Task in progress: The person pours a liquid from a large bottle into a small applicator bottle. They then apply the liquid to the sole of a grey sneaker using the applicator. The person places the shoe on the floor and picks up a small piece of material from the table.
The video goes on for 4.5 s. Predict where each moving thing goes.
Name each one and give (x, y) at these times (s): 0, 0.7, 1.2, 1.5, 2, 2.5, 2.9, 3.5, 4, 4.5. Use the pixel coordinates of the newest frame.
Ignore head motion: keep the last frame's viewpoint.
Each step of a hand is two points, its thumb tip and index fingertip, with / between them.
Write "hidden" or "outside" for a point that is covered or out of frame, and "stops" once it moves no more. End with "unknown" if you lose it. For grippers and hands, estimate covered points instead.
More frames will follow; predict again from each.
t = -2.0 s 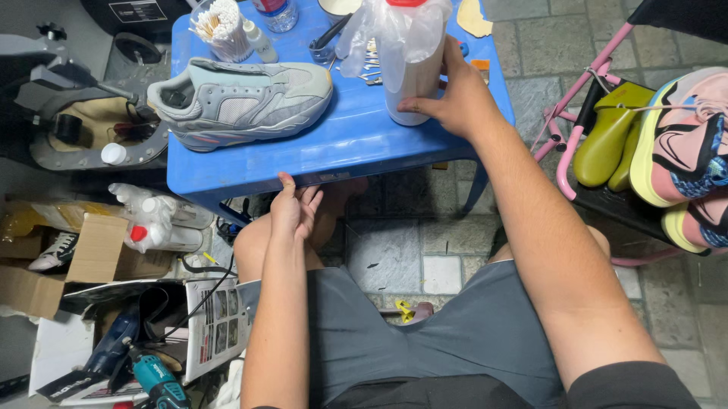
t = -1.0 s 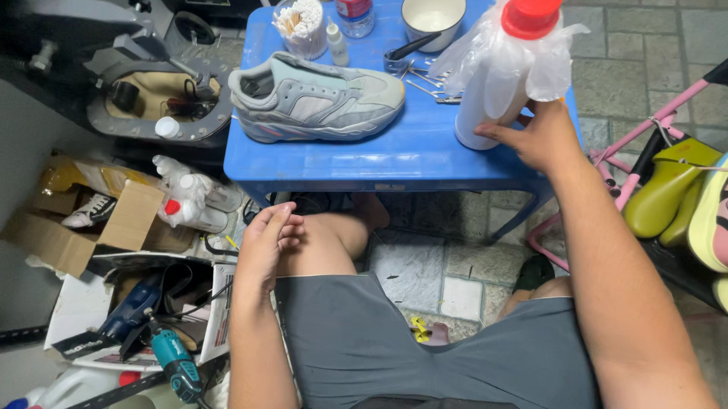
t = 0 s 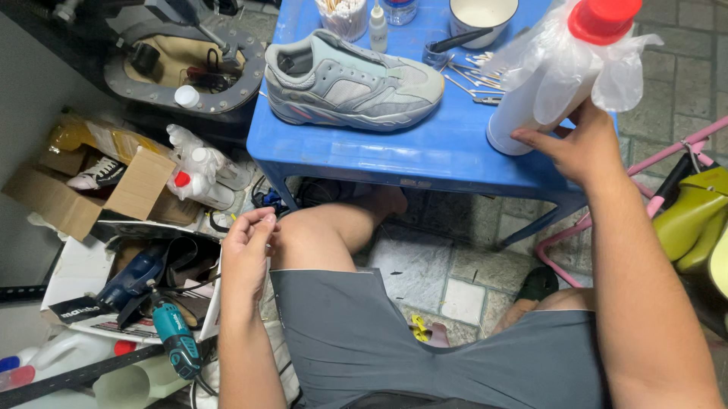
large white plastic bottle: (548, 93) (629, 139) (708, 158) (651, 121) (526, 182) (555, 97) (543, 87) (547, 87) (534, 106) (537, 110)
red screw cap: (603, 16) outside outside outside (554, 150) (604, 22) (590, 9) (587, 13) (566, 42) (568, 54)
clear plastic glove: (574, 62) (682, 115) (702, 110) (715, 107) (524, 191) (564, 66) (547, 53) (547, 56) (527, 79) (527, 91)
small clear applicator bottle: hidden hidden hidden (309, 246) (349, 276) (420, 233) (408, 204) (417, 214) (411, 224) (411, 229)
left hand: (272, 217)/(273, 210) (360, 241)/(349, 240) (364, 210)/(358, 204) (318, 254)/(319, 250) (346, 297)/(355, 230) (407, 207)/(410, 209) (389, 181)/(397, 180) (399, 186)/(409, 186) (391, 197)/(401, 198) (391, 201)/(402, 203)
right hand: (517, 138)/(552, 90) (578, 183)/(617, 157) (672, 200)/(700, 187) (584, 178)/(620, 151) (491, 222)/(520, 179) (518, 137)/(567, 77) (507, 130)/(557, 72) (514, 127)/(581, 51) (511, 146)/(547, 81) (507, 148)/(536, 99)

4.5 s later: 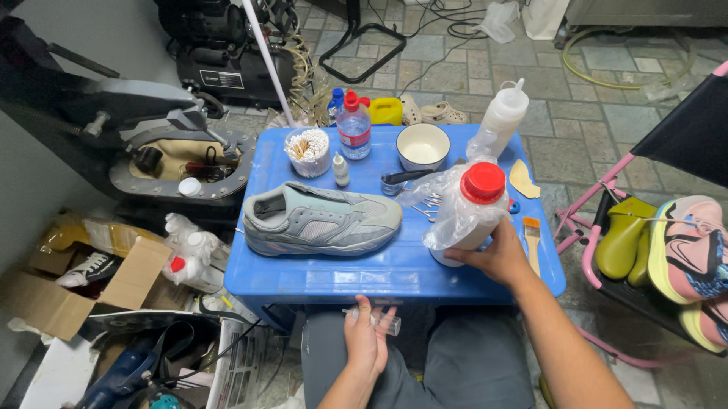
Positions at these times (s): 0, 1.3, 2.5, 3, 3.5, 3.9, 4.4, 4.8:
large white plastic bottle: (466, 224) (412, 331) (419, 330) (419, 335) (425, 335) (425, 336) stops
red screw cap: (482, 183) (410, 313) (421, 311) (418, 324) hidden hidden hidden (422, 328)
clear plastic glove: (457, 209) (391, 331) (404, 337) (397, 362) (415, 371) (409, 367) (416, 369) (408, 363)
small clear applicator bottle: (379, 322) (355, 275) (479, 259) (455, 323) stops
left hand: (358, 297)/(369, 295) (361, 285)/(358, 259) (410, 337)/(441, 300) (428, 346)/(426, 318) (437, 328)/(431, 313) (429, 347)/(427, 325) (439, 338)/(438, 312) (431, 337)/(414, 312)
right hand: (447, 255)/(465, 214) (399, 350)/(413, 309) (482, 279)/(486, 258) (441, 346)/(444, 318) (428, 348)/(437, 306) (422, 357)/(426, 311) (424, 350)/(437, 316) (423, 350)/(442, 319)

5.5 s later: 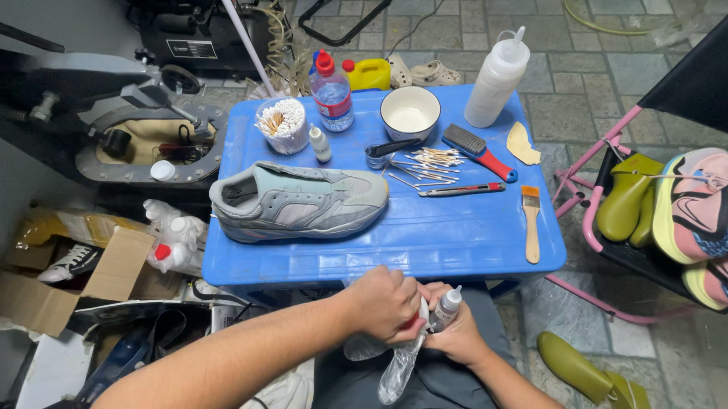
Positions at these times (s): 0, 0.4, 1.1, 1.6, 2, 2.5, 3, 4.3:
large white plastic bottle: (412, 324) (421, 328) (409, 346) (413, 344) (408, 331) (409, 326) (423, 322) (430, 325)
red screw cap: (407, 323) (417, 317) (406, 317) (398, 317) (392, 317) (395, 311) (412, 314) (426, 315)
clear plastic glove: (398, 358) (409, 361) (416, 372) (388, 366) (379, 336) (387, 345) (400, 338) (409, 337)
small clear applicator bottle: (445, 310) (452, 313) (457, 220) (434, 272) (434, 272) (453, 280) (428, 165) (397, 219)
left hand: (419, 325)/(401, 301) (426, 338)/(418, 302) (435, 350)/(426, 335) (408, 362)/(410, 333) (404, 276)/(427, 260) (449, 301)/(468, 278) (413, 186)/(416, 176) (408, 230)/(401, 198)
right hand: (414, 340)/(433, 306) (428, 334)/(440, 304) (448, 241)/(470, 192) (408, 380)/(393, 310) (416, 371)/(394, 295) (416, 368)/(396, 299) (418, 362)/(409, 290) (418, 354)/(420, 293)

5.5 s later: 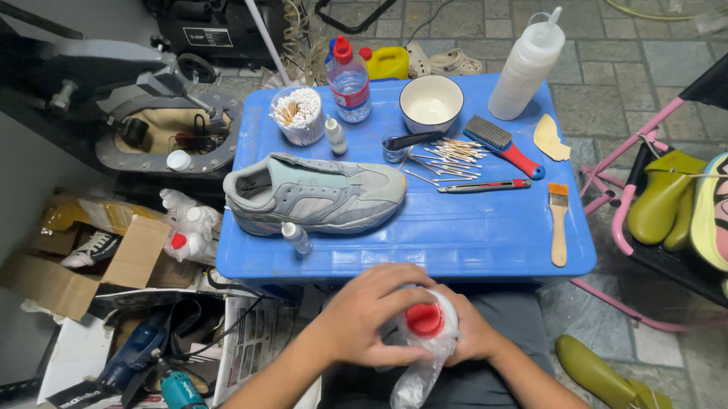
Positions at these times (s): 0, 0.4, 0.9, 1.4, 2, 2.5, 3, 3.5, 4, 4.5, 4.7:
large white plastic bottle: (430, 329) (425, 353) (434, 363) (433, 364) (416, 338) (418, 346) (419, 329) (413, 315) (417, 339) stops
red screw cap: (424, 318) (411, 325) (427, 334) (423, 346) (410, 318) (409, 328) (406, 328) (404, 332) stops
clear plastic glove: (419, 361) (427, 368) (438, 378) (447, 375) (397, 366) (417, 378) (417, 365) (391, 351) (391, 377) stops
left hand: (414, 351)/(415, 303) (420, 382)/(436, 341) (458, 352)/(450, 343) (454, 354)/(439, 345) (436, 338)/(424, 325) (436, 332)/(423, 325) (425, 340)/(411, 312) (417, 290)/(390, 289) (410, 351)/(399, 319) (416, 350)/(404, 312) (409, 354)/(402, 319)
right hand: (435, 360)/(418, 299) (441, 380)/(413, 310) (432, 383)/(417, 324) (420, 370)/(417, 336) (423, 370)/(406, 310) (401, 353)/(408, 306) (409, 353)/(402, 302) (388, 339)/(409, 280) (401, 367)/(404, 306) (407, 367)/(403, 308) (410, 368)/(398, 315)

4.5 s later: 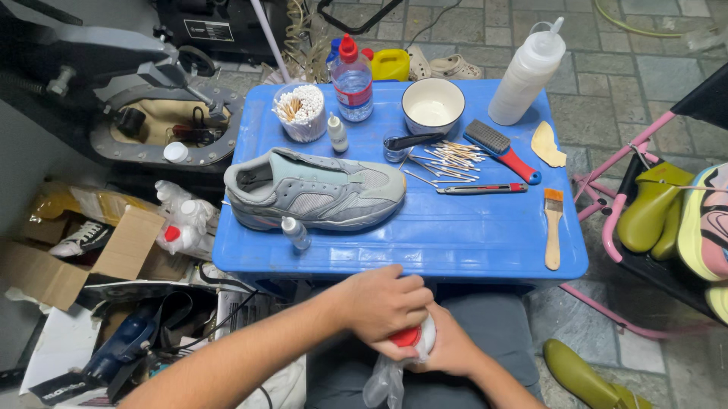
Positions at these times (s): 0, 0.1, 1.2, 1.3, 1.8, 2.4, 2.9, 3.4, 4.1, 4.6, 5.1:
large white plastic bottle: (417, 339) (415, 337) (425, 327) (428, 317) (428, 312) (416, 303) (415, 318) (422, 307) stops
red screw cap: (405, 334) (401, 333) (415, 296) (414, 298) (402, 294) hidden hidden (392, 288) (374, 276) (367, 286) hidden
clear plastic glove: (387, 377) (389, 375) (421, 293) (423, 285) (421, 304) (410, 284) (419, 285) (427, 285) (402, 266) (386, 268) (399, 284)
small clear applicator bottle: (296, 233) (296, 233) (296, 233) (296, 233) (296, 233) (296, 233) (292, 226) (366, 203) (467, 301) (470, 297) (478, 274)
left hand: (414, 348)/(404, 310) (408, 352)/(402, 317) (432, 291)/(400, 296) (433, 296)/(398, 296) (423, 345)/(425, 294) (424, 321)/(415, 309) (405, 304)/(409, 297) (414, 284)/(410, 284) (403, 265)/(401, 252) (386, 272)/(380, 265) (428, 331)/(404, 279)
right hand: (404, 366)/(401, 307) (407, 367)/(396, 314) (391, 343)/(428, 289) (397, 338)/(428, 288) (403, 337)/(428, 281) (454, 307)/(443, 286) (288, 253)/(293, 215) (360, 217)/(376, 191) (432, 324)/(455, 300) (453, 314)/(458, 284) (487, 285)/(476, 261)

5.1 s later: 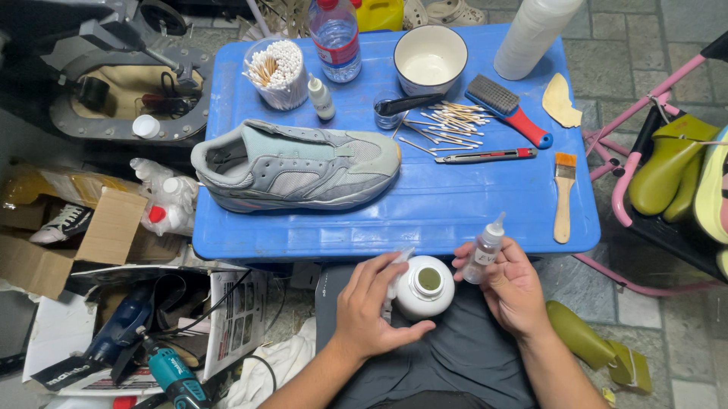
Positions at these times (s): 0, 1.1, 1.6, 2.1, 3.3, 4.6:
large white plastic bottle: (424, 290) (432, 296) (453, 288) (465, 284) (344, 293) (357, 290)
clear plastic glove: (396, 270) (426, 261) (437, 250) (452, 245) hidden (339, 256)
small clear applicator bottle: (482, 252) (524, 238) (563, 227) (586, 252) (409, 267) (435, 282)
left hand: (428, 319)/(401, 265) (450, 322)/(416, 267) (467, 320)/(436, 257) (475, 320)/(459, 246) (363, 329)/(334, 255) (393, 318)/(367, 251)
right hand: (493, 265)/(480, 238) (530, 245)/(515, 226) (589, 246)/(578, 213) (617, 272)/(598, 224) (410, 291)/(403, 249) (424, 293)/(429, 274)

